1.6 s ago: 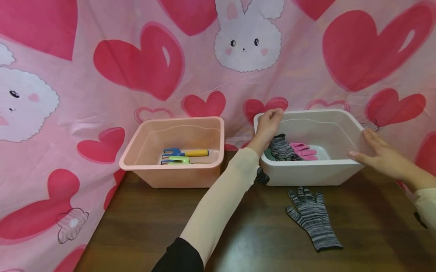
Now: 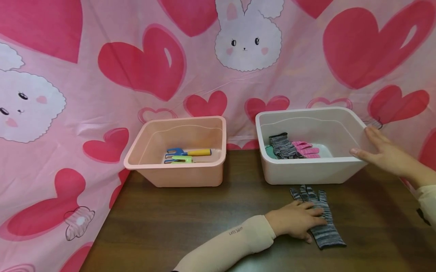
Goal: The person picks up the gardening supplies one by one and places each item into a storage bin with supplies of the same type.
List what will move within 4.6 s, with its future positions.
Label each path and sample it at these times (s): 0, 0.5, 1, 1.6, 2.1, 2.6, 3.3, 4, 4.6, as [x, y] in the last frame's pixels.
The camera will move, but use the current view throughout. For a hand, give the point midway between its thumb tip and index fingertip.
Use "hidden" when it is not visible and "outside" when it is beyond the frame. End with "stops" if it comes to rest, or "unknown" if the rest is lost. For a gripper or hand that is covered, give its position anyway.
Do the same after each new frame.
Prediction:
gray striped knit glove: [322, 217] [319, 220] [316, 215] [316, 213] [316, 212] [318, 211] [320, 198] [311, 180] [308, 170]
left hand: [325, 236] [318, 230] [324, 232] [319, 230] [313, 226] [319, 219] [320, 199] [310, 183] [309, 173]

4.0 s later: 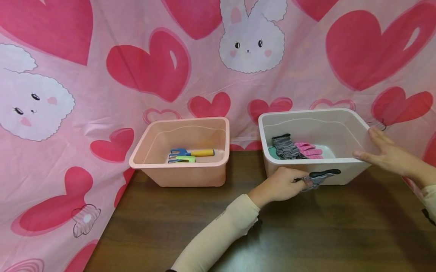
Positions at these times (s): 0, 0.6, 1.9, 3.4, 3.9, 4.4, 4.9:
gray striped knit glove: [313, 180] [310, 171] [296, 132] [279, 123] [276, 116] [296, 124] [298, 149]
left hand: [313, 183] [312, 173] [296, 124] [282, 111] [276, 107] [299, 120] [310, 130]

